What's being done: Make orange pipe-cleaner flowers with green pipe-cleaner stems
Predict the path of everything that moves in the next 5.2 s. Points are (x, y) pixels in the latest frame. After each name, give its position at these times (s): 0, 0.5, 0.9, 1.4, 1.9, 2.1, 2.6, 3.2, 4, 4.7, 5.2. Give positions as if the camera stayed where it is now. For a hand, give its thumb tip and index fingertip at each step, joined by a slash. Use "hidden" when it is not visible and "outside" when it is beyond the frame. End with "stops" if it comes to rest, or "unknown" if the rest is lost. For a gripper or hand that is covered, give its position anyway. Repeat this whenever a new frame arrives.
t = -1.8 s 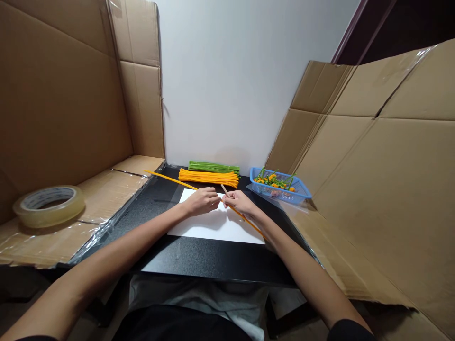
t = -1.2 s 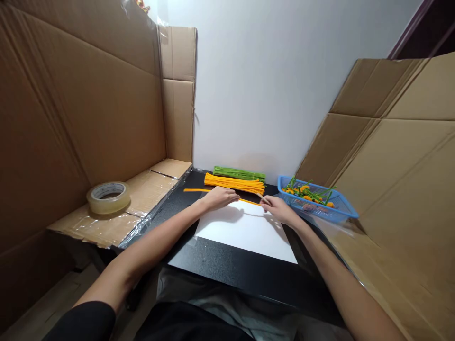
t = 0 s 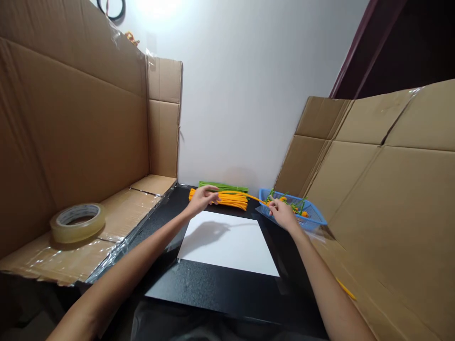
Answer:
long orange pipe cleaner: (262, 202) (194, 225) (177, 219) (161, 213) (165, 215) (167, 217) (178, 206) (177, 185) (318, 212) (330, 269) (322, 280)
thin wooden stick: (271, 202) (217, 193) (247, 226) (241, 236) (239, 224) (240, 223) (246, 229) (248, 237) (239, 222) (239, 218) (246, 217)
left hand: (221, 193)/(219, 191) (199, 129)/(197, 136) unknown
right hand: (271, 206)/(269, 207) (213, 200)/(214, 202) (233, 199)/(229, 201) (231, 210)/(227, 212) (235, 206)/(233, 223) (237, 206)/(237, 222) (227, 229)/(230, 239) (226, 226)/(227, 232) (229, 216)/(235, 230) (231, 215)/(228, 217) (231, 213)/(226, 214)

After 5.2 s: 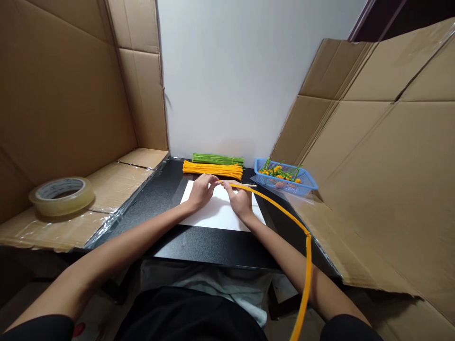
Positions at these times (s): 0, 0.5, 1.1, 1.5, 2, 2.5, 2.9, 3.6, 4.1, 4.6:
long orange pipe cleaner: (308, 235) (304, 238) (300, 234) (301, 236) (302, 236) (301, 236) (300, 236) (292, 230) (269, 238) (260, 241)
thin wooden stick: (240, 185) (235, 180) (239, 179) (235, 171) (238, 173) (237, 175) (234, 169) (246, 204) (225, 189) (222, 185)
left hand: (219, 181)/(218, 183) (217, 180)/(214, 180) (219, 185)/(215, 189) (220, 186)/(221, 186) (221, 184)/(217, 186) (219, 184)/(221, 186) (223, 182)/(223, 186) (221, 196)/(224, 199) (211, 192)/(217, 192) (214, 187)/(215, 186)
right hand: (224, 182)/(220, 183) (224, 181)/(222, 180) (223, 184)/(222, 184) (222, 185)/(220, 184) (225, 183)/(224, 182) (224, 185)/(224, 183) (222, 186)/(222, 186) (225, 193)/(226, 192) (223, 189)/(222, 189) (221, 185)/(221, 183)

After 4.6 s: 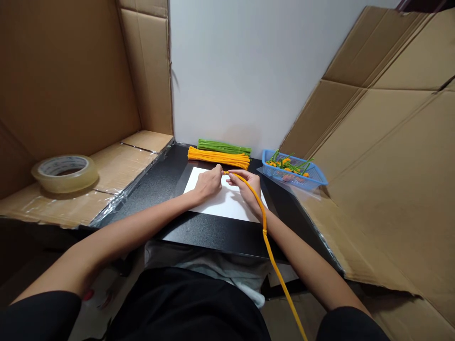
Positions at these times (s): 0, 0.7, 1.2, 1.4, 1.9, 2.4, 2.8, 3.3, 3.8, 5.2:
long orange pipe cleaner: (264, 231) (267, 229) (271, 215) (272, 219) (283, 208) (278, 207) (273, 207) (281, 197) (278, 196) (279, 188)
thin wooden stick: (229, 173) (244, 168) (241, 163) (242, 163) (252, 175) (238, 176) (238, 174) (249, 187) (235, 176) (236, 175)
left hand: (220, 175)/(221, 175) (223, 172)/(224, 180) (223, 170)/(224, 178) (222, 169)/(223, 178) (233, 169)/(223, 181) (224, 175)/(220, 179) (219, 167)/(219, 179) (231, 177)/(219, 183) (224, 174)/(221, 177) (223, 174)/(221, 176)
right hand: (229, 173)/(228, 172) (228, 176)/(228, 174) (233, 174)/(233, 173) (230, 176)/(230, 174) (231, 179)/(231, 177) (233, 170)/(236, 181) (229, 176)/(229, 174) (232, 179)/(231, 178) (231, 173)/(231, 177) (234, 174)/(234, 175)

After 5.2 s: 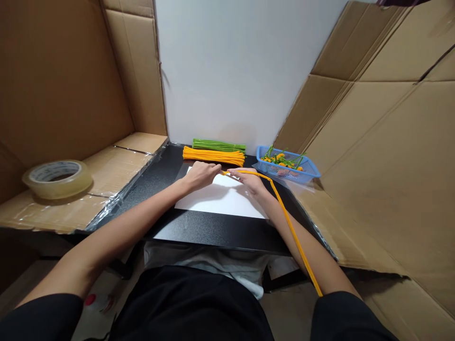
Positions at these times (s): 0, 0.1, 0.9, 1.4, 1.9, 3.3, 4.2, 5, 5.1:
thin wooden stick: (231, 172) (231, 171) (240, 168) (237, 161) (235, 162) (242, 165) (238, 160) stops
left hand: (218, 172)/(216, 174) (220, 171)/(215, 173) (222, 169)/(221, 180) (225, 168)/(221, 185) (224, 163)/(217, 178) (222, 175)/(223, 176) (230, 172)/(225, 172) (224, 176)/(218, 182) (225, 176)/(218, 183)

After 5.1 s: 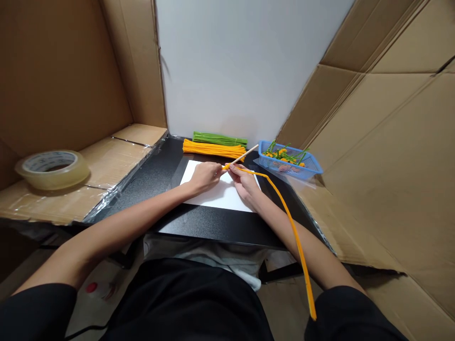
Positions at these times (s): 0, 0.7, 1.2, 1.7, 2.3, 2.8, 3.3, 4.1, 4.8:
long orange pipe cleaner: (272, 184) (271, 185) (270, 188) (270, 190) (270, 184) (270, 185) (267, 185) (268, 196) (278, 192)
left hand: (226, 171)/(219, 178) (230, 163)/(226, 175) (229, 171)/(227, 169) (233, 170)/(225, 166) (232, 169)/(228, 165) (232, 172)/(227, 165) (234, 169)/(225, 160) (238, 176)/(231, 167) (232, 166)/(226, 166)

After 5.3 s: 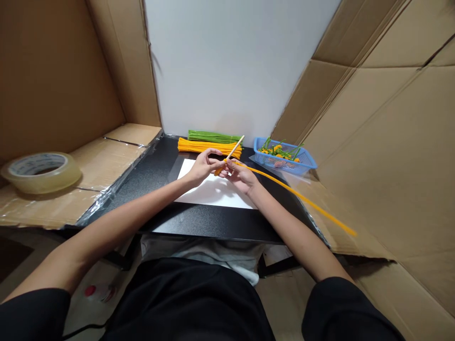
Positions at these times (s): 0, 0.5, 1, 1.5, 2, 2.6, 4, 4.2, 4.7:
long orange pipe cleaner: (281, 184) (291, 185) (275, 192) (279, 178) (278, 178) (272, 170) (279, 183) (276, 179) (258, 165)
left hand: (228, 162)/(221, 155) (232, 169)/(224, 158) (227, 165)/(224, 163) (229, 165)/(224, 161) (228, 162)/(216, 154) (226, 165)/(228, 159) (227, 163)/(221, 168) (225, 160)/(218, 166) (223, 160)/(217, 172)

